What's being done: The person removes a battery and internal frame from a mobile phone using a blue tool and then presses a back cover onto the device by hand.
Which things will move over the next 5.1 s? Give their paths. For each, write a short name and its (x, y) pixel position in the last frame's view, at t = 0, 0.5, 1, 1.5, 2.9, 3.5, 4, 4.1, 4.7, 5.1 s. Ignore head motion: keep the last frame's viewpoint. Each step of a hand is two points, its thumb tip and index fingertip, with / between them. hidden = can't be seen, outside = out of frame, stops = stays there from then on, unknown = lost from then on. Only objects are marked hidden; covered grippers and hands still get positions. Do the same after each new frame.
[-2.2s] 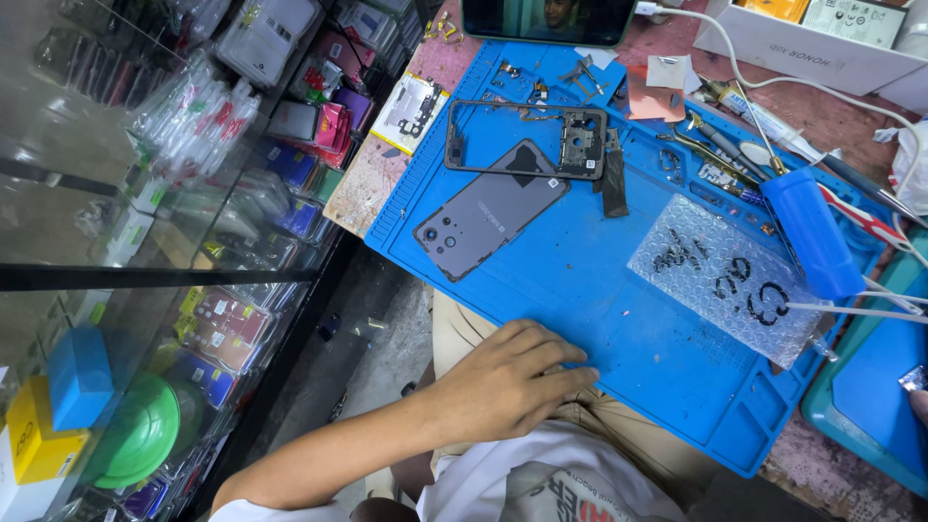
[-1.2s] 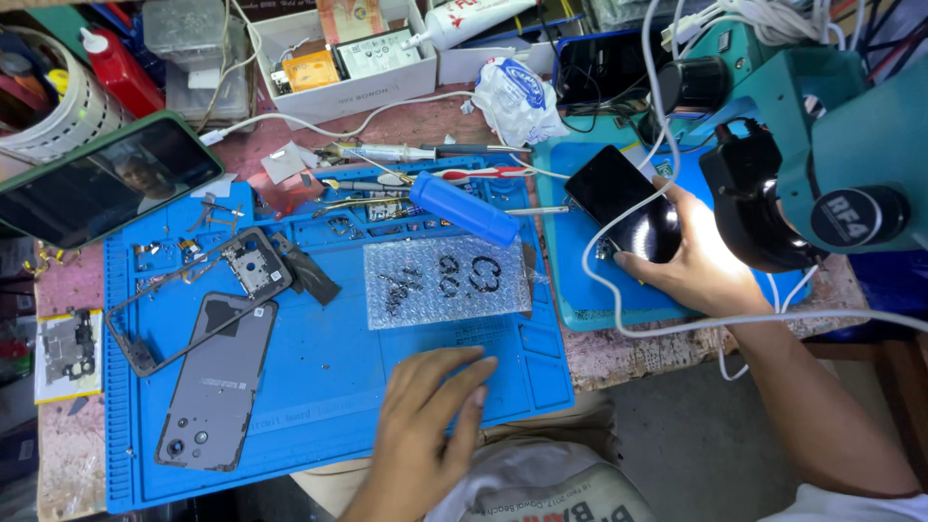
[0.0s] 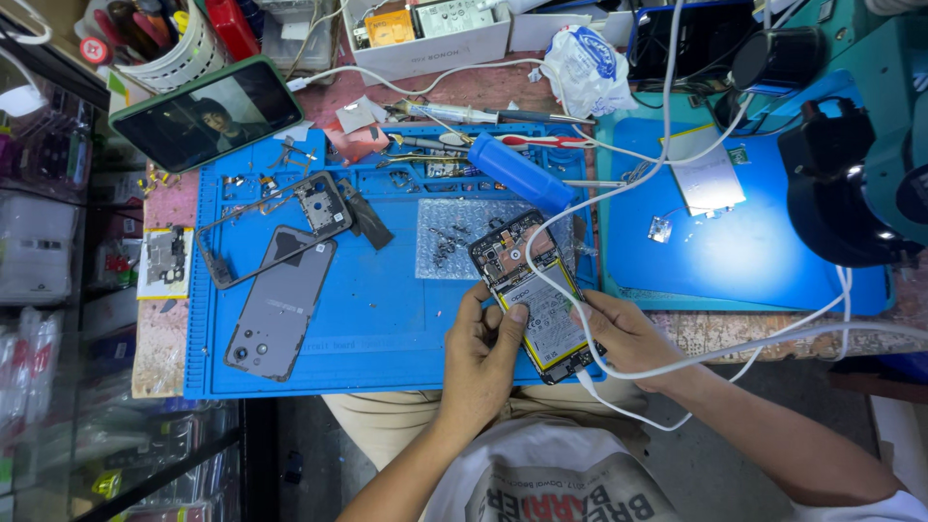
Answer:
opened smartphone with exposed battery: (536, 297) (519, 319) (659, 250) (482, 281) (471, 284) (472, 288) (472, 310) (471, 310) (475, 312) (481, 309)
bubble wrap pouch with black writing: (464, 239) (464, 239) (498, 215) (458, 319) (493, 301) stops
white charging cable: (674, 426) (704, 424) (794, 415) (680, 335) (672, 281) stops
left hand: (520, 310)/(514, 286) (504, 337)/(491, 319) (455, 264)/(458, 243) (429, 359)/(431, 329) (449, 325)/(433, 279) (446, 328)/(435, 288) (440, 343)/(439, 304) (440, 344)/(439, 304) (438, 357)/(450, 305) (455, 351)/(459, 311)
right hand: (576, 313)/(554, 314) (568, 340)/(553, 296) (711, 265)/(694, 230) (513, 269)/(491, 245) (511, 314)/(491, 271) (521, 287)/(498, 271) (529, 314)/(502, 290) (529, 315)/(502, 291) stops

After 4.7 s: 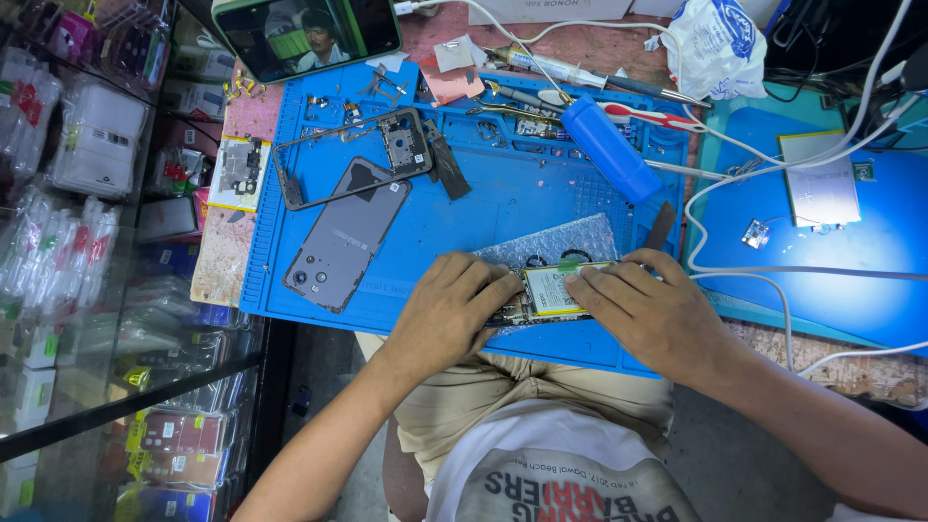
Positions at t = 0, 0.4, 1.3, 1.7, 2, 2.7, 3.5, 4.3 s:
opened smartphone with exposed battery: (542, 293) (551, 291) (551, 257) (567, 261) (567, 256) (548, 250) (532, 279) (535, 285)
loose silver battery with yellow edges: (819, 178) (819, 178) (819, 178) (819, 178) (819, 178) (819, 178) (819, 178) (839, 284)
white charging cable: (782, 297) (782, 297) (727, 275) (705, 267) (708, 271) (747, 347) (794, 441) (723, 429)
left hand: (494, 332)/(519, 281) (516, 328)/(530, 288) (532, 280)/(534, 259) (534, 271)/(533, 247) (532, 257)/(531, 236) (527, 248)/(526, 231) (537, 289)/(529, 264) (538, 293)/(524, 254)
right hand: (597, 309)/(575, 280) (595, 311)/(575, 281) (560, 260)/(584, 260) (559, 245)/(584, 246) (552, 224)/(581, 234) (576, 254)/(575, 222) (805, 270)/(827, 236) (829, 298)/(848, 270)

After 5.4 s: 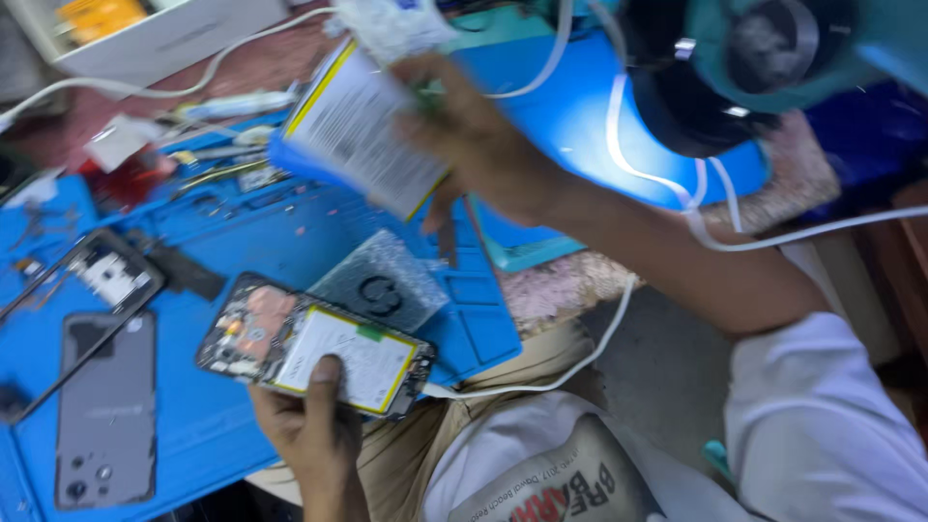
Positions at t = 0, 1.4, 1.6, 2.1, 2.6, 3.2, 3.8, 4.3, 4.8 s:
opened smartphone with exposed battery: (316, 348) (329, 349) stops
loose silver battery with yellow edges: (368, 130) (399, 276) (399, 267) (399, 270) (394, 273) stops
white charging cable: (573, 374) (534, 410) (536, 403) (544, 409) stops
left hand: (325, 367)/(282, 338) (331, 360)/(303, 324) (335, 359)/(310, 326) (337, 354)/(310, 319) (337, 352)/(312, 318) (339, 353)/(314, 319) (341, 355)/(313, 321) (340, 356)/(315, 324) (336, 363)/(303, 322)
right hand: (407, 136)/(398, 94) (390, 273)/(372, 255) (391, 264)/(378, 253) (387, 267)/(373, 258) stops

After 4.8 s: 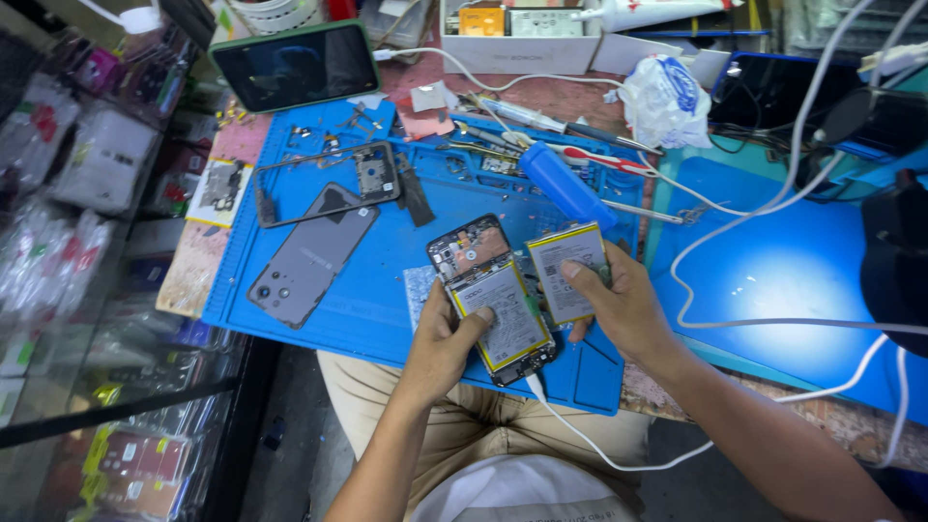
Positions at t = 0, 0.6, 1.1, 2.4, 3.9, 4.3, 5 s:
opened smartphone with exposed battery: (492, 300) (480, 307) (480, 305) (491, 296) (628, 333) (805, 340) (848, 460)
loose silver battery with yellow edges: (570, 273) (566, 278) (563, 279) (565, 278) (853, 283) stops
white charging cable: (641, 468) (635, 476) (633, 477) (640, 470) (829, 381) (715, 494) (796, 519)
left hand: (488, 311)/(479, 265) (486, 312)/(480, 270) (485, 308)/(478, 267) (483, 305)/(478, 264) (668, 361)/(655, 320) (608, 392)/(625, 353) (575, 216)/(630, 185)
right hand: (569, 267)/(557, 255) (569, 268)/(557, 255) (566, 269)/(555, 258) (564, 274)/(550, 260) (649, 407)/(675, 333) (800, 376)/(784, 345) (837, 499)/(828, 448)

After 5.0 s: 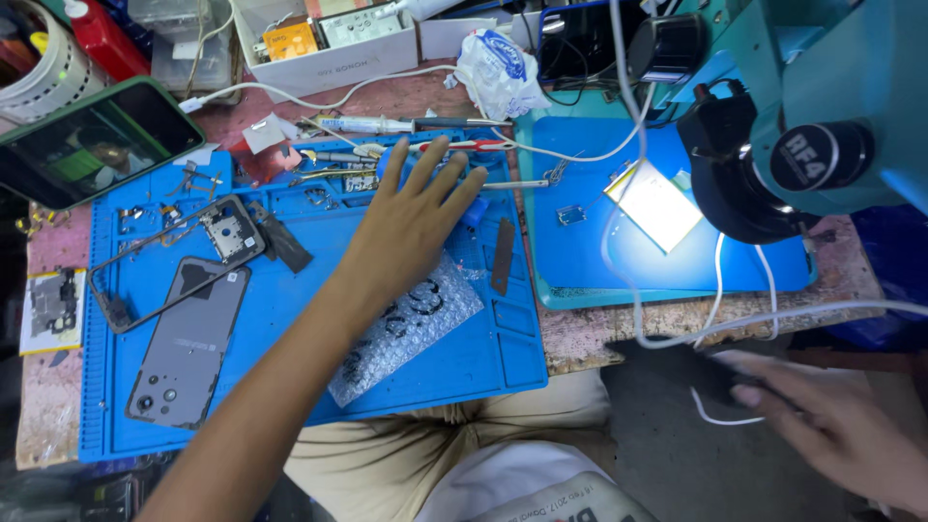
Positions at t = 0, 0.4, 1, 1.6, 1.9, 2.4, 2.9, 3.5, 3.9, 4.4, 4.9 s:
opened smartphone with exposed battery: (696, 374) (699, 309) (663, 383) (701, 198) (686, 172) (660, 189) (671, 185) stops
blue rotary tool with metal rod: (473, 212) (434, 95) (410, 82) (386, 89) stops
white charging cable: (718, 421) (730, 377) (728, 293) (861, 298) (850, 297) (727, 367) (770, 355) stops
left hand: (437, 215)/(473, 171) (414, 123)/(428, 71) (361, 120)/(363, 101) (354, 248)/(349, 228) (348, 245)/(348, 224) (339, 294)/(341, 270) (340, 349)/(335, 307) (306, 172)/(298, 167) (525, 193)/(518, 190) (492, 265)/(496, 229) (226, 363)/(194, 321)
right hand: (738, 392)/(721, 350) (778, 361)/(760, 314) (732, 393)/(703, 362) (746, 243)/(732, 221) (726, 222)/(725, 210) (685, 223)/(708, 199) (664, 321)/(668, 302) (629, 365)/(647, 332) (630, 364)/(641, 332) (643, 368)/(653, 342) (445, 329)/(419, 308)

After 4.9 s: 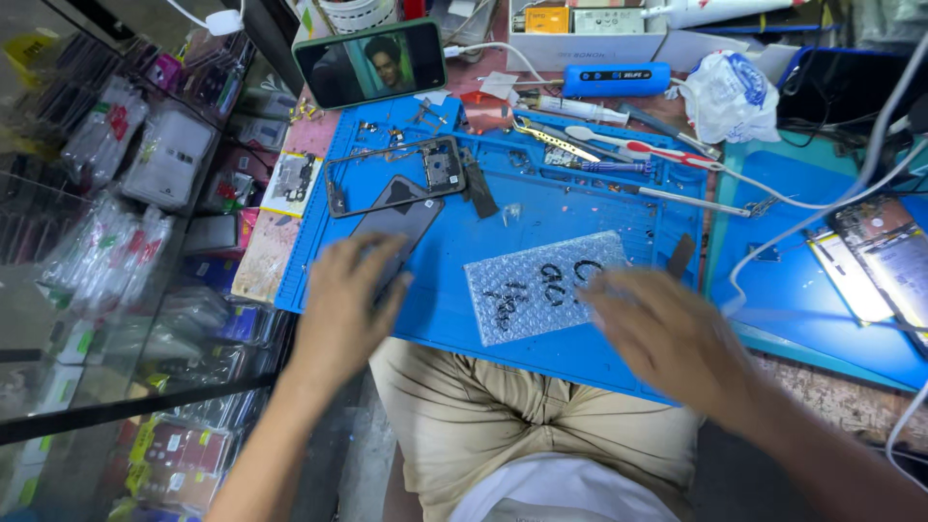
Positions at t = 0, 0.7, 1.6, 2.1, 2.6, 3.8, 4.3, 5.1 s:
opened smartphone with exposed battery: (892, 258) (892, 258) (892, 258) (887, 303) outside (681, 300) (579, 283) (582, 221)
blue rotary tool with metal rod: (616, 80) (611, 82) (724, 439) outside outside outside (723, 494) (734, 393)
white charging cable: outside outside outside outside outside outside (759, 270) (756, 193)
left hand: (407, 283)/(400, 239) (369, 252)/(352, 211) (566, 254)/(588, 213) (879, 273)/(882, 270) (882, 289)/(891, 268) (659, 355)/(658, 259) (577, 334)/(565, 239) (418, 228)/(388, 171)
right hand: (607, 328)/(593, 300) (604, 111)/(608, 69) (690, 462)/(706, 401) outside/(759, 514) outside/(779, 513) outside/(725, 520) outside/(707, 461) (741, 401)/(713, 351)

